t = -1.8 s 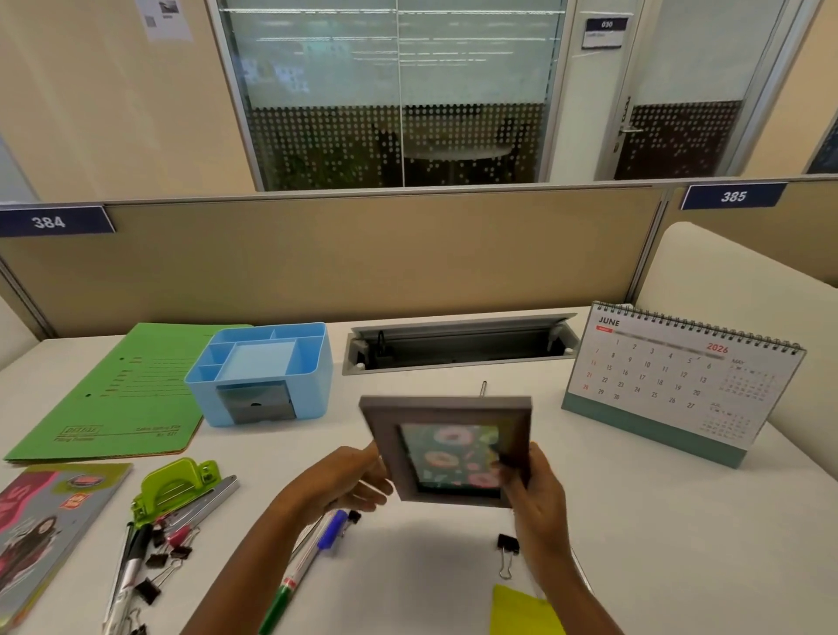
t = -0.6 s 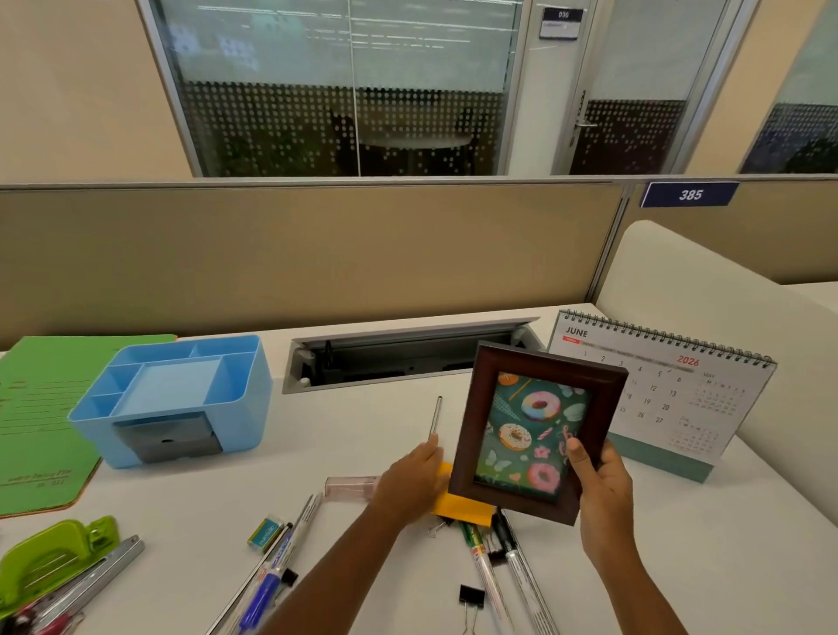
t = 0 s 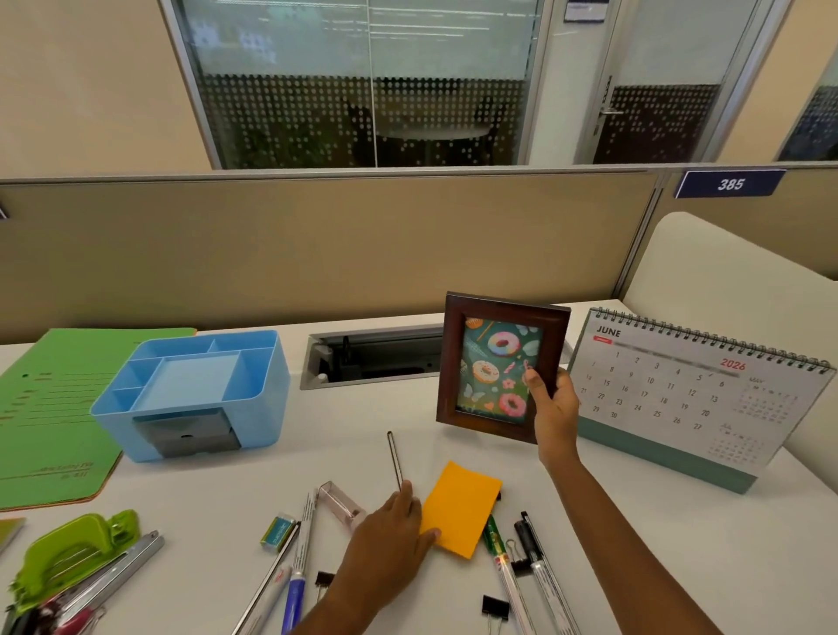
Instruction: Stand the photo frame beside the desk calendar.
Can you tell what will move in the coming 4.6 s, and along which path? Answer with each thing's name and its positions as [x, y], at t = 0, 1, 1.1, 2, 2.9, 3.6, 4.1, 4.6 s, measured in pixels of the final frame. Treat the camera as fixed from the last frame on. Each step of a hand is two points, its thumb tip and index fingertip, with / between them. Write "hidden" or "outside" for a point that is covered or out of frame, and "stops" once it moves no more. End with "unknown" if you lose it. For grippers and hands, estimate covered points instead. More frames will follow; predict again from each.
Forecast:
left hand: [438, 522]/[425, 486] [448, 419]/[448, 411] [450, 426]/[449, 419] [472, 408]/[469, 390] [467, 414]/[457, 395] [452, 410]/[448, 401] [463, 407]/[453, 407] [456, 345]/[482, 355]
right hand: [532, 372]/[533, 363] [533, 369]/[535, 358] [532, 371]/[536, 357] [524, 392]/[540, 365] [523, 413]/[542, 388] [517, 434]/[550, 401] [527, 428]/[552, 404] [536, 432]/[548, 411]

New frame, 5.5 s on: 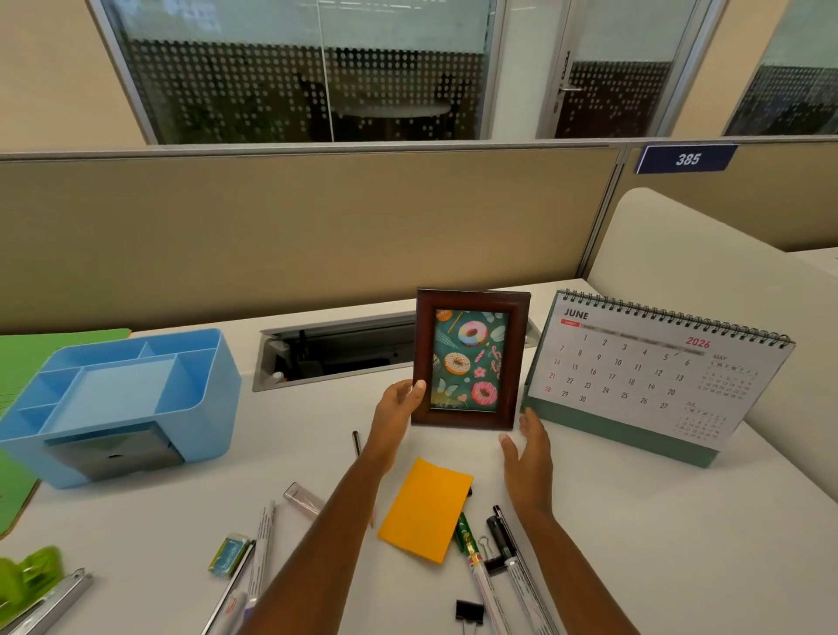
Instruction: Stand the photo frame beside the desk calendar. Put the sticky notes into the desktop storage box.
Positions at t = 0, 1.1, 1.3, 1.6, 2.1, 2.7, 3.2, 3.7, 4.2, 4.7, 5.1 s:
orange sticky notes: [426, 509] [394, 491] [347, 468] [250, 436] [165, 372] [175, 344] stops
left hand: [421, 387]/[417, 386] [150, 555]/[174, 570] [151, 577]/[175, 591] [139, 598]/[165, 531] [178, 593]/[192, 555] [182, 572]/[195, 544] [164, 578]/[187, 537] [146, 590]/[179, 532] [150, 585]/[181, 541] [158, 584]/[179, 556] [155, 587]/[179, 561]
right hand: [508, 436]/[527, 409] [418, 454]/[419, 433] [361, 426]/[362, 413] [271, 404]/[273, 398] [188, 363]/[195, 357] [191, 330]/[194, 317] [299, 477]/[290, 458] outside outside/[338, 629] outside/[448, 603] [357, 628]/[377, 627]

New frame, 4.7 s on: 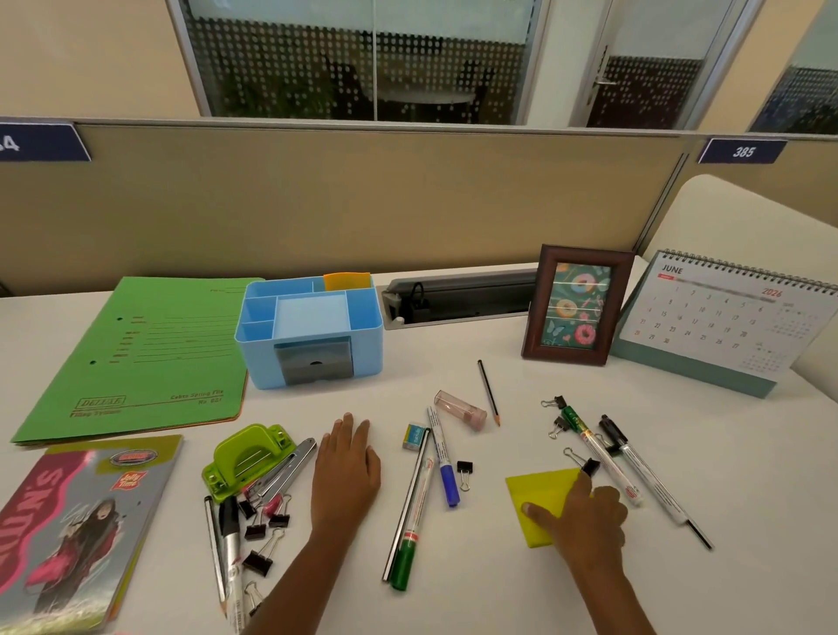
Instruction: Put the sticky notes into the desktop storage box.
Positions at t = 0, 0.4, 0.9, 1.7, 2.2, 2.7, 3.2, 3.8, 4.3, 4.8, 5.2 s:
yellow sticky notes: [543, 505] [515, 500] [407, 295] [330, 281] [318, 287] stops
pink sticky notes: outside outside outside outside outside outside outside [202, 601] [216, 597] [207, 580] [249, 455]
left hand: [367, 452]/[362, 442] [365, 454]/[364, 445] [366, 450]/[363, 432] [378, 459]/[375, 435] [365, 478]/[378, 465] [140, 573]/[170, 527] [113, 590]/[122, 563] [190, 564]/[174, 575] [209, 536]/[179, 519] [197, 525]/[185, 520] [204, 448]/[207, 442]
right hand: [524, 500]/[585, 472] [520, 486]/[537, 485] [439, 282]/[427, 270] [360, 273]/[348, 255] [363, 395]/[350, 389] [194, 591]/[196, 564] outside/[189, 608] [203, 617]/[239, 532] [207, 617]/[241, 536] [218, 591]/[240, 523] [300, 446]/[293, 438]

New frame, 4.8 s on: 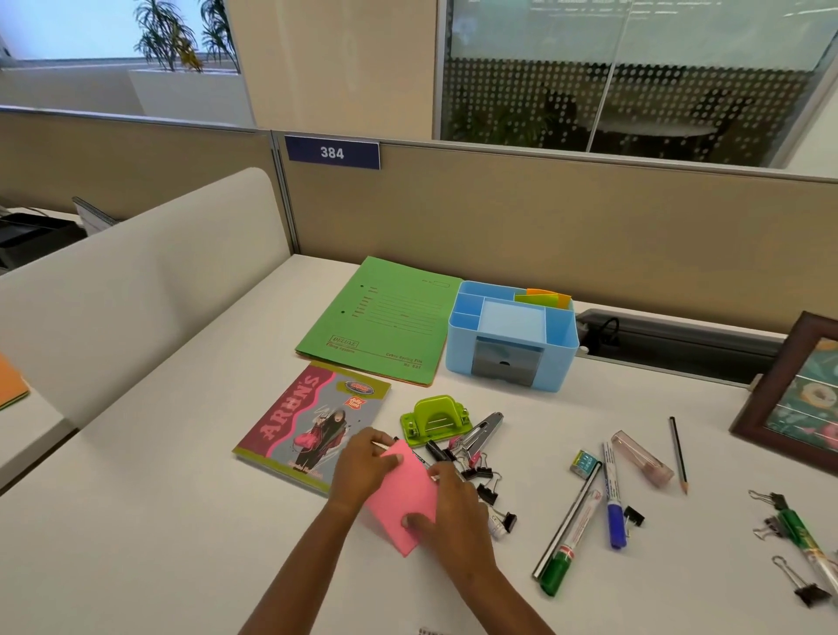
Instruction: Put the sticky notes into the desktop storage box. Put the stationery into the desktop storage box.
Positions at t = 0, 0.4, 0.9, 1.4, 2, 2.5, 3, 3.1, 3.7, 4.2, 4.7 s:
pink sticky notes: [402, 496] [457, 415] [559, 297] [549, 294] [525, 294] [539, 298] stops
green hole punch: [435, 420] [435, 420] [435, 420] [435, 420] [435, 420] [435, 420] [435, 420] [435, 420] [435, 420] [440, 416] [445, 398]
left hand: [397, 454]/[393, 446] [421, 397]/[423, 394] [433, 429]/[408, 405] [428, 407]/[415, 390] [429, 408]/[416, 389] [429, 405]/[415, 389] [429, 409]/[418, 392] [428, 408]/[418, 393] [415, 407]/[417, 402] [417, 410]/[419, 408] [419, 400]/[416, 382]
right hand: [403, 510]/[426, 467] [490, 425]/[486, 416] [601, 299]/[593, 296] [576, 296]/[564, 286] [522, 306]/[530, 291] [534, 306]/[543, 287] [509, 431]/[496, 429] [510, 445]/[497, 444] [530, 435]/[518, 430] [451, 412]/[457, 399] [446, 405]/[456, 391]

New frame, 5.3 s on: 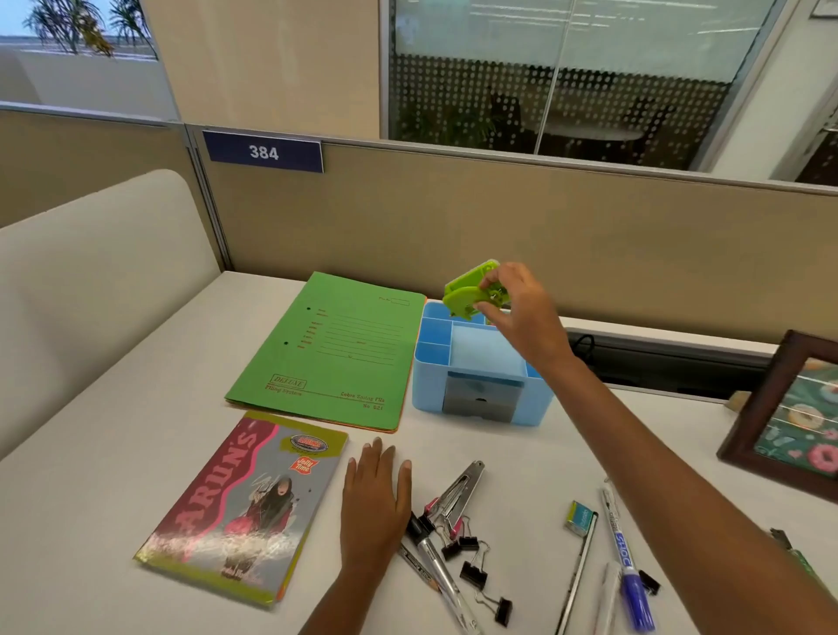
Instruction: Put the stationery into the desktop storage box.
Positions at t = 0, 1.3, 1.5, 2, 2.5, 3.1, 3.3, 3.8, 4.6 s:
green hole punch: [474, 289] [447, 311] stops
silver and pink stapler: [454, 496] [454, 496] [454, 496] [454, 496] [445, 509] [476, 350] [464, 306] [441, 329] [432, 339]
left hand: [403, 467]/[390, 442] [411, 461]/[399, 446] [406, 466]/[398, 441] [405, 465]/[399, 451] stops
right hand: [479, 304]/[484, 288] [457, 319]/[453, 310] [451, 326]/[450, 307] [485, 465]/[451, 439] [468, 525]/[439, 500] [464, 360]/[470, 322] [456, 319]/[465, 288] [428, 330]/[444, 311] [460, 346]/[461, 348]

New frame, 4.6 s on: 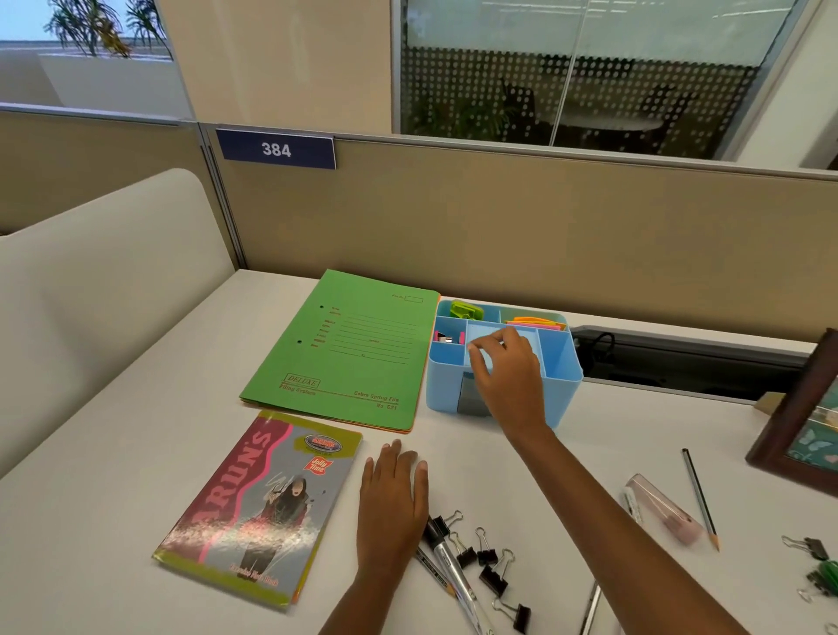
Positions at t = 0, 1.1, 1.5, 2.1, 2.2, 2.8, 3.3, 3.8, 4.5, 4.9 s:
translucent pink small case: [664, 508] [651, 477] [563, 362] [466, 310] [461, 311] [453, 334] stops
blue-capped marker: [632, 505] [632, 505] [632, 505] [632, 505] [632, 505] [632, 505] [632, 505] [632, 505] [738, 586] [710, 410]
left hand: [419, 465]/[415, 455] [422, 474]/[414, 450] [419, 472]/[414, 449] [416, 469]/[416, 442] [419, 467]/[418, 446] [417, 456]/[419, 467] [422, 472]/[416, 444] [433, 473]/[423, 484] [390, 548]/[385, 522] [392, 540]/[384, 513]
right hand: [475, 345]/[476, 347] [662, 509]/[663, 481] [562, 371]/[567, 350] [467, 311]/[465, 298] [466, 310]/[462, 294] [473, 336]/[462, 310] [606, 453]/[581, 437] [657, 573]/[657, 547] [667, 580]/[672, 555] [670, 397]/[677, 374]

